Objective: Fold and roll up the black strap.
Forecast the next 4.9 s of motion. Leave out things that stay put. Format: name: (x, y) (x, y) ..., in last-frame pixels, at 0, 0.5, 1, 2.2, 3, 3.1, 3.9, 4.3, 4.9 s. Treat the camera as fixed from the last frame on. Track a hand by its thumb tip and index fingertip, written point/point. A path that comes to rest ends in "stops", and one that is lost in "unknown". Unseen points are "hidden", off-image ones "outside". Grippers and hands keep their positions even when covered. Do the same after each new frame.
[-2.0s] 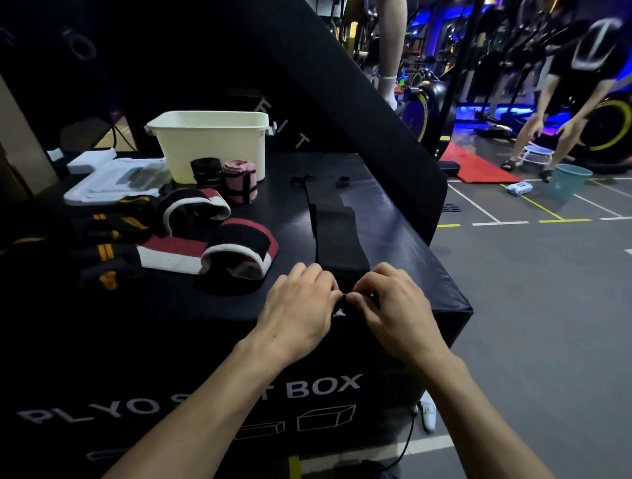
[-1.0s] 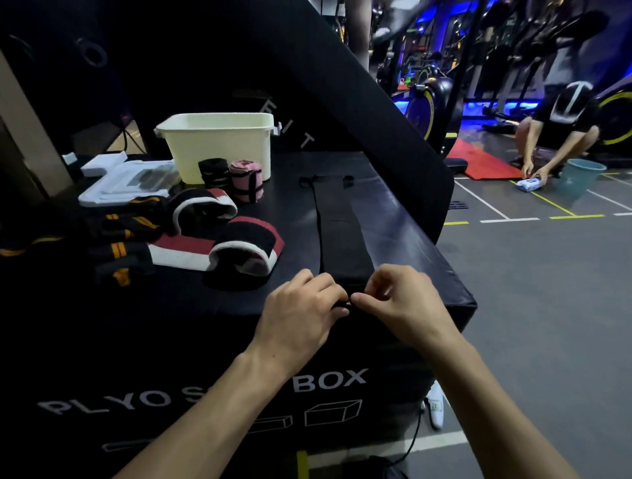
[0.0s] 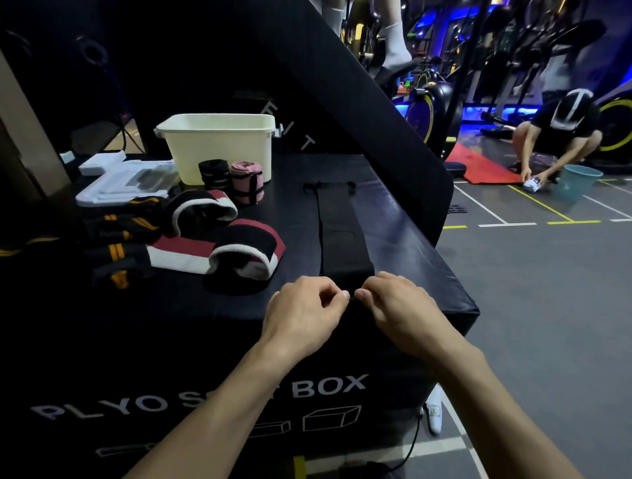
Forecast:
black wrist wrap strap: (344, 244) (344, 243) (343, 243) (347, 248) (351, 248) (351, 249) (350, 228) (353, 222) (355, 253)
left hand: (345, 287)/(340, 302) (355, 287)/(345, 291) (350, 282)/(338, 292) (341, 241)/(314, 236) (341, 223)/(328, 225) (341, 221)/(328, 220) (366, 273)/(380, 276) (372, 276)/(377, 274) (375, 267)/(375, 258)
right hand: (356, 287)/(362, 300) (354, 291)/(372, 301) (356, 319)/(354, 297) (358, 302)/(353, 292) (357, 296)/(354, 291) (357, 296)/(355, 291) (358, 300)/(357, 293) (358, 300)/(357, 293) (359, 293)/(358, 297)

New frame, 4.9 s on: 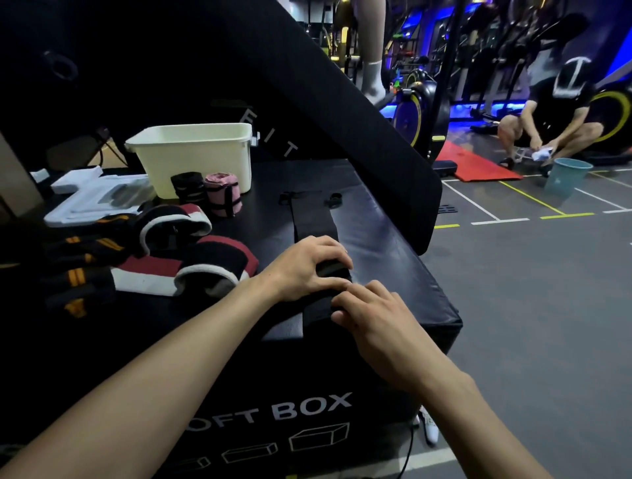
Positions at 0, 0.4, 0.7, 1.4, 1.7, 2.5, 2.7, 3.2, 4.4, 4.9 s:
black wrist wrap strap: (329, 267) (311, 233) (319, 261) (324, 257) (323, 257) (322, 280) (322, 280) (322, 288) (318, 279) (318, 280)
left hand: (351, 280)/(352, 270) (348, 271)/(354, 257) (347, 259)/(348, 256) (349, 260)/(346, 253) (344, 264)/(348, 255) (347, 256)/(346, 248) (344, 255)/(346, 246) (345, 262)/(343, 255) (345, 254)/(342, 248) (347, 258)/(342, 249)
right hand: (331, 312)/(332, 314) (327, 292)/(344, 316) (324, 287)/(343, 312) (325, 291)/(335, 306) (328, 288)/(323, 286) (324, 312)/(322, 294) (323, 314)/(322, 295) (323, 320)/(319, 307) (311, 317)/(328, 307) (319, 321)/(321, 301)

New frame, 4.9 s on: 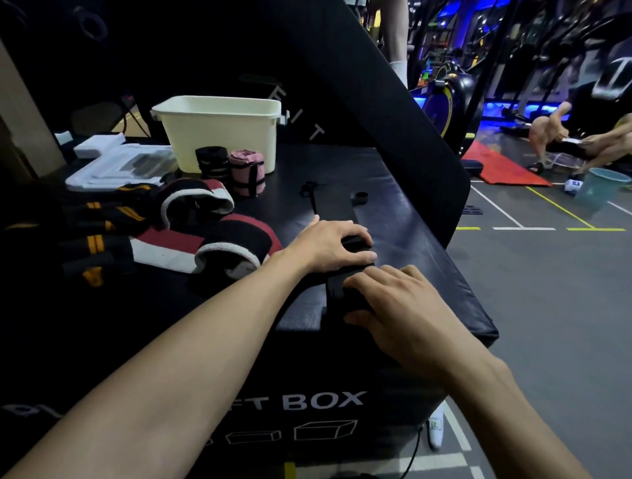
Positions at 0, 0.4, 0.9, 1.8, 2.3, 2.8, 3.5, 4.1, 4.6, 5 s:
black wrist wrap strap: (345, 273) (342, 285) (348, 273) (344, 269) (335, 273) (331, 279) (337, 275) (343, 287) (341, 273) (335, 270)
left hand: (376, 252)/(371, 242) (377, 261)/(374, 252) (376, 250)/(375, 245) (376, 251)/(366, 236) (365, 252)/(360, 241) (355, 252)/(361, 241) (373, 254)/(364, 242) (335, 281)/(344, 270) (336, 277)/(335, 271) (337, 278)/(338, 269)
right hand: (346, 316)/(349, 295) (339, 309)/(338, 298) (344, 316)/(339, 297) (348, 319)/(346, 293) (340, 280)/(338, 288) (337, 280)/(334, 273) (339, 297)/(330, 263) (336, 343)/(341, 319) (337, 300)/(332, 300) (332, 289)/(340, 283)

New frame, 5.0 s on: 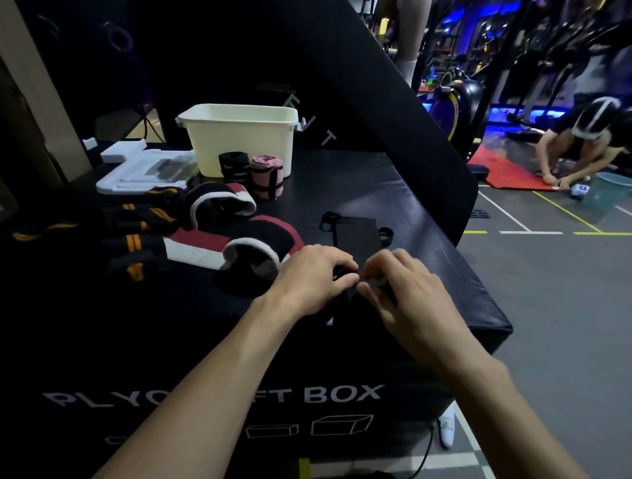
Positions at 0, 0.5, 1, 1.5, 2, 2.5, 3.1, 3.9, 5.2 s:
black wrist wrap strap: (358, 267) (362, 275) (362, 278) (362, 268) (359, 263) (359, 264) (359, 261) (370, 260) (374, 278)
left hand: (359, 275)/(359, 267) (332, 272)/(355, 261) (339, 274)/(364, 262) (340, 272)/(353, 261) (333, 268)/(349, 256) (340, 259)/(345, 258) (355, 259)/(348, 261) (361, 281)/(356, 248) (371, 263)/(369, 238)
right hand: (359, 283)/(365, 279) (357, 328)/(360, 283) (363, 314)/(361, 276) (364, 281)/(359, 266) (364, 263)/(364, 266) (360, 244)/(370, 242) (364, 266)/(357, 247) (375, 259)/(371, 255) (398, 263)/(360, 258)

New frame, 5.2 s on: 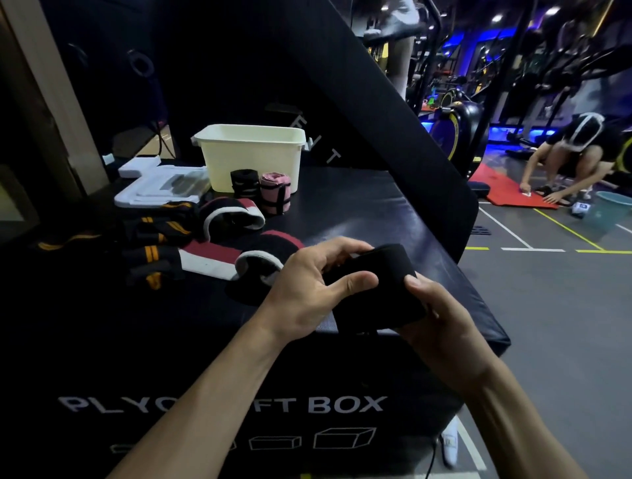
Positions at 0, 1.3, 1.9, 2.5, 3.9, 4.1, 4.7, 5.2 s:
black wrist wrap strap: (377, 289) (367, 292) (366, 289) (350, 282) (383, 278) (365, 274) (352, 280) (360, 303)
left hand: (374, 275)/(373, 252) (361, 287)/(359, 256) (363, 298)/(349, 264) (360, 280)/(335, 263) (320, 241)/(321, 251) (327, 241)/(320, 265) (330, 252)/(343, 259) (346, 278)/(351, 271)
right hand: (399, 276)/(364, 270) (377, 310)/(355, 270) (390, 306)/(352, 265) (373, 286)/(356, 258) (361, 294)/(387, 256) (352, 287)/(374, 254) (371, 279)/(344, 261) (386, 289)/(340, 305)

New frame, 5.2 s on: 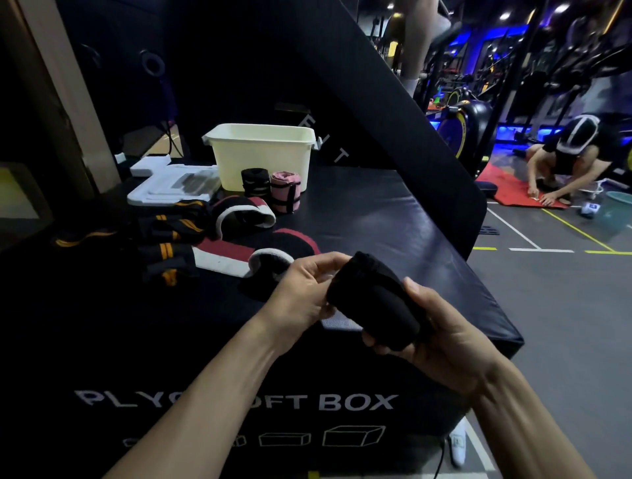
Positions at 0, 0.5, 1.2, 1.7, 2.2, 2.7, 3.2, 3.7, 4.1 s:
black wrist wrap strap: (377, 300) (354, 338) (380, 280) (381, 265) (382, 268) (355, 288) (322, 248) (324, 255) (341, 278)
left hand: (362, 275)/(366, 268) (352, 320)/(356, 324) (330, 251)/(351, 251) (354, 263)/(346, 258) (355, 270)/(353, 268) (361, 272)/(357, 254) (309, 227)/(334, 236) (311, 231)/(334, 245) (330, 254)/(353, 251)
right hand: (407, 286)/(358, 302) (338, 346)/(336, 336) (398, 264)/(371, 269) (403, 252)/(361, 260) (400, 255)/(356, 265) (379, 264)/(347, 277) (393, 272)/(388, 264) (409, 261)/(399, 240) (395, 265)/(385, 242)

